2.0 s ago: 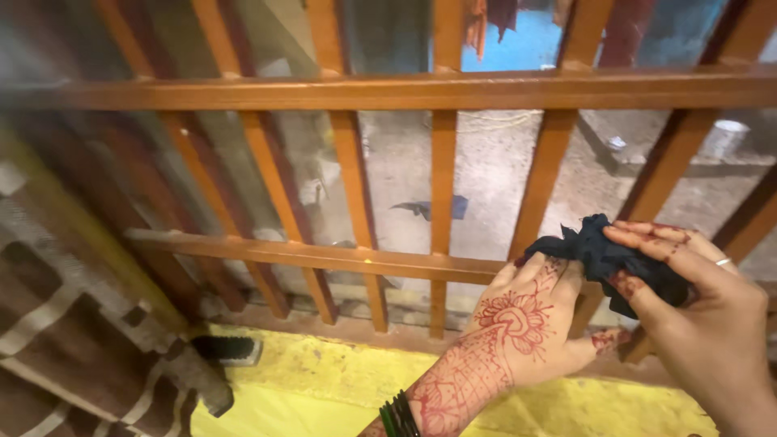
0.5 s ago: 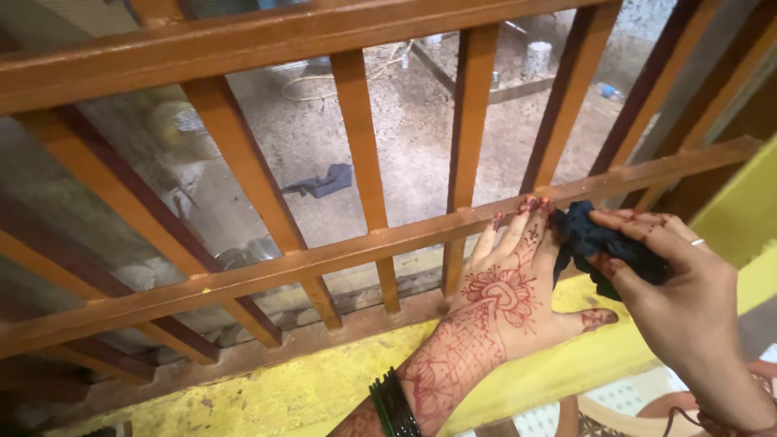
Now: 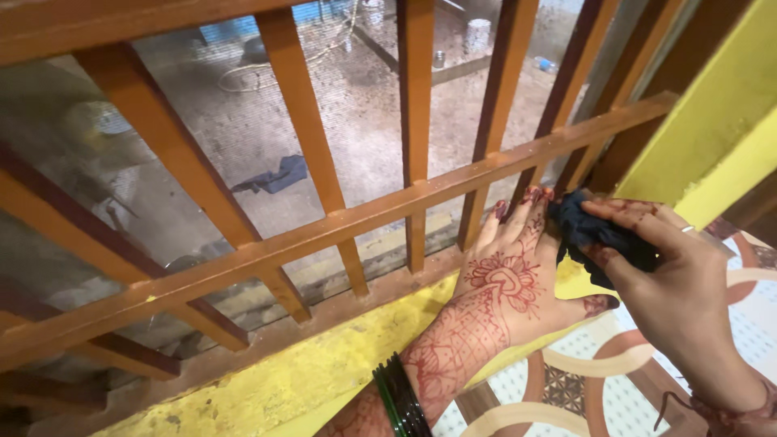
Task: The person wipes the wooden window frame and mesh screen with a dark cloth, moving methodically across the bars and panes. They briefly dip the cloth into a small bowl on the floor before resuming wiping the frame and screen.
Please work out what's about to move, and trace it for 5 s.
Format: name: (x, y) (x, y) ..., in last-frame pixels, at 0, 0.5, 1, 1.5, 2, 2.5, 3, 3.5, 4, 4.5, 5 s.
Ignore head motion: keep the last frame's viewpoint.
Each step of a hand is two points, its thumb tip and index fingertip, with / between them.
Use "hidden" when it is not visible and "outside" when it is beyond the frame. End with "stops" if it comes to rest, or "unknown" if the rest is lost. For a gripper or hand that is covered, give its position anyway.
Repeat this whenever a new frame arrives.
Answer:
dark cloth: (597, 237) (654, 275) (682, 327) (730, 396) outside outside outside outside outside outside outside
left hand: (605, 308)/(549, 214) (667, 352)/(614, 236) (690, 407)/(650, 279) outside/(695, 336) outside/(766, 399) outside outside outside outside outside outside
right hand: (595, 250)/(591, 205) (655, 293)/(652, 244) (681, 342)/(681, 292) (728, 416)/(731, 360) outside outside outside outside outside outside outside

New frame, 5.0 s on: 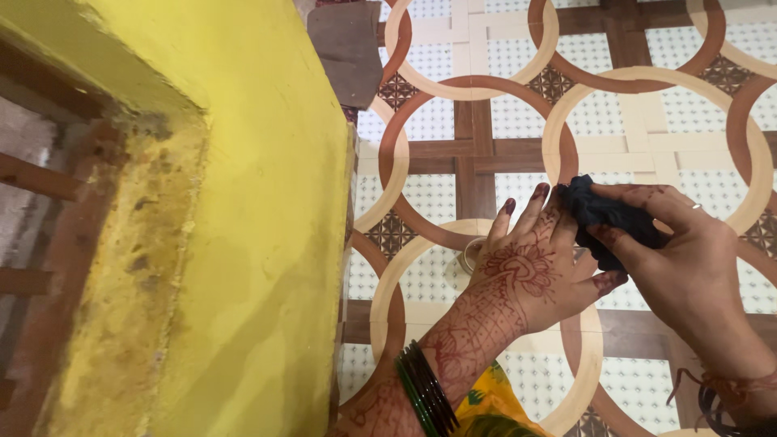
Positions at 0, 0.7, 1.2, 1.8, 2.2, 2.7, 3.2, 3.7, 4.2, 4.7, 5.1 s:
dark cloth: (603, 220) (580, 225) (562, 233) (532, 240) (516, 244) (501, 243) (487, 234) (477, 231) (463, 226) (464, 238) (461, 235)
left hand: (627, 276)/(584, 193) (596, 278)/(554, 206) (574, 277)/(536, 218) (542, 276)/(510, 227) (514, 277)/(487, 237) (485, 271)/(454, 239) (464, 267)/(435, 239) (472, 269)/(444, 237) stops
right hand: (606, 233)/(596, 190) (581, 237)/(574, 206) (563, 244)/(556, 213) (534, 248)/(528, 222) (515, 252)/(513, 229) (501, 250)/(501, 229) (491, 239)/(491, 220) (478, 225)/(489, 211) (468, 230)/(473, 214) (473, 240)/(473, 228) (469, 237)/(476, 229)

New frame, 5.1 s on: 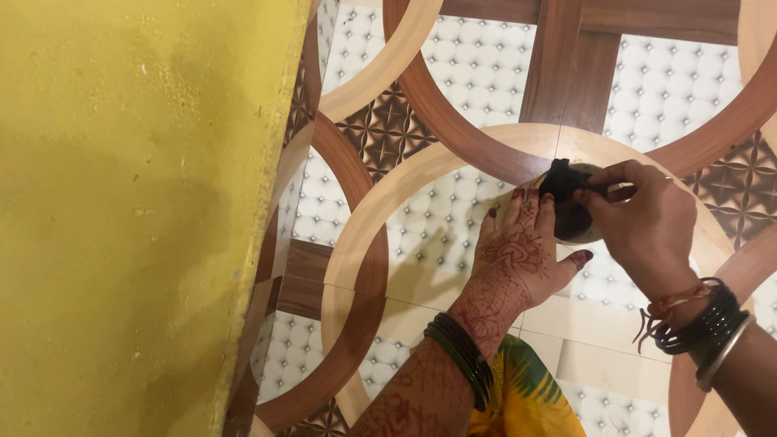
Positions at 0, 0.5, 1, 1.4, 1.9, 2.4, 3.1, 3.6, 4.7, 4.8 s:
dark cloth: (567, 192) (562, 192) (564, 202) (568, 208) (608, 199) (618, 192) (626, 193) (618, 171) (622, 193) (623, 195)
left hand: (590, 255)/(542, 192) (590, 255)/(544, 194) (589, 259)/(542, 195) (589, 268)/(544, 201) (592, 245)/(567, 182) (589, 221)/(583, 179) (592, 199)/(586, 185) (622, 198)/(618, 182) (582, 229)/(562, 199) (581, 226)/(560, 174)
right hand: (584, 198)/(600, 186) (582, 207)/(579, 191) (579, 218)/(579, 202) (595, 210)/(600, 196) (641, 204)/(650, 185) (654, 197)/(663, 177) (655, 208)/(672, 196) (612, 206)/(626, 183) (648, 202)/(658, 179) (648, 203)/(657, 180)

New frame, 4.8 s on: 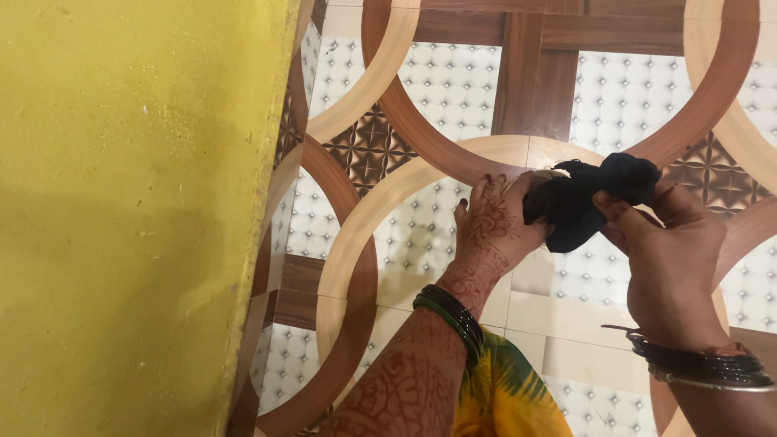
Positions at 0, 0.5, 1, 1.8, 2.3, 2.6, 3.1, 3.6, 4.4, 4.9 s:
dark cloth: (588, 195) (588, 197) (599, 189) (594, 185) (601, 187) (605, 192) (604, 187) (615, 182) (615, 178) (608, 201)
left hand: (551, 227)/(530, 178) (533, 217)/(530, 193) (576, 188)/(570, 178) (569, 194)/(563, 164) (567, 229)/(553, 190) (532, 206)/(532, 199) (579, 190)/(578, 174) (589, 195)/(589, 170) (568, 232)/(558, 204) (572, 213)/(565, 196)
right hand: (608, 203)/(616, 181) (606, 205)/(619, 184) (594, 205)/(608, 183) (589, 201)/(602, 181) (614, 193)/(629, 172) (620, 197)/(637, 175) (590, 207)/(603, 180) (595, 201)/(609, 177) (615, 189)/(634, 151) (608, 212)/(635, 167)

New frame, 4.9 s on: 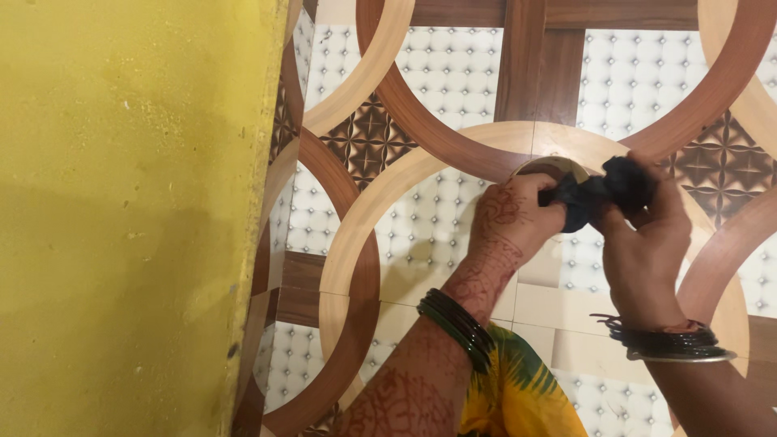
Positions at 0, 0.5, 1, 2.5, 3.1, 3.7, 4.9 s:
dark cloth: (600, 193) (584, 185) (587, 181) (579, 191) (582, 197) (608, 198) outside
left hand: (564, 206)/(557, 189) (567, 198)/(561, 176) (583, 184)/(569, 159) (558, 168)/(552, 183) (547, 170)/(544, 198) (574, 235)/(547, 178) (648, 246)/(602, 117)
right hand: (599, 204)/(626, 158) (546, 214)/(602, 151) (571, 188)/(589, 160) (541, 207)/(583, 165) (560, 207)/(581, 180) (586, 213)/(611, 162) outside

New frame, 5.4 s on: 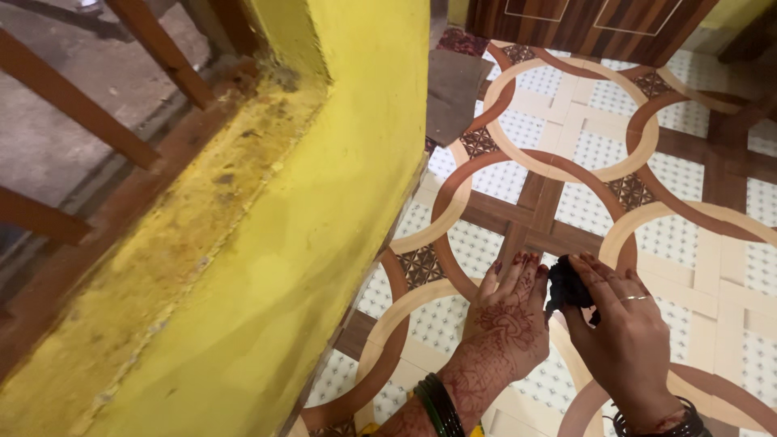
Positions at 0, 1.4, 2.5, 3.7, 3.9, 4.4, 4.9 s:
dark cloth: (567, 285) (495, 210) (373, 176) (169, 89) (99, 49) outside outside
left hand: (541, 312)/(536, 266) (491, 243)/(457, 193) (379, 220)/(342, 168) (170, 118)/(101, 48) (117, 82)/(39, 5) outside outside
right hand: (566, 298)/(576, 258) (498, 226)/(492, 178) (384, 192)/(360, 140) (202, 115)/(133, 41) (135, 72)/outside outside unknown

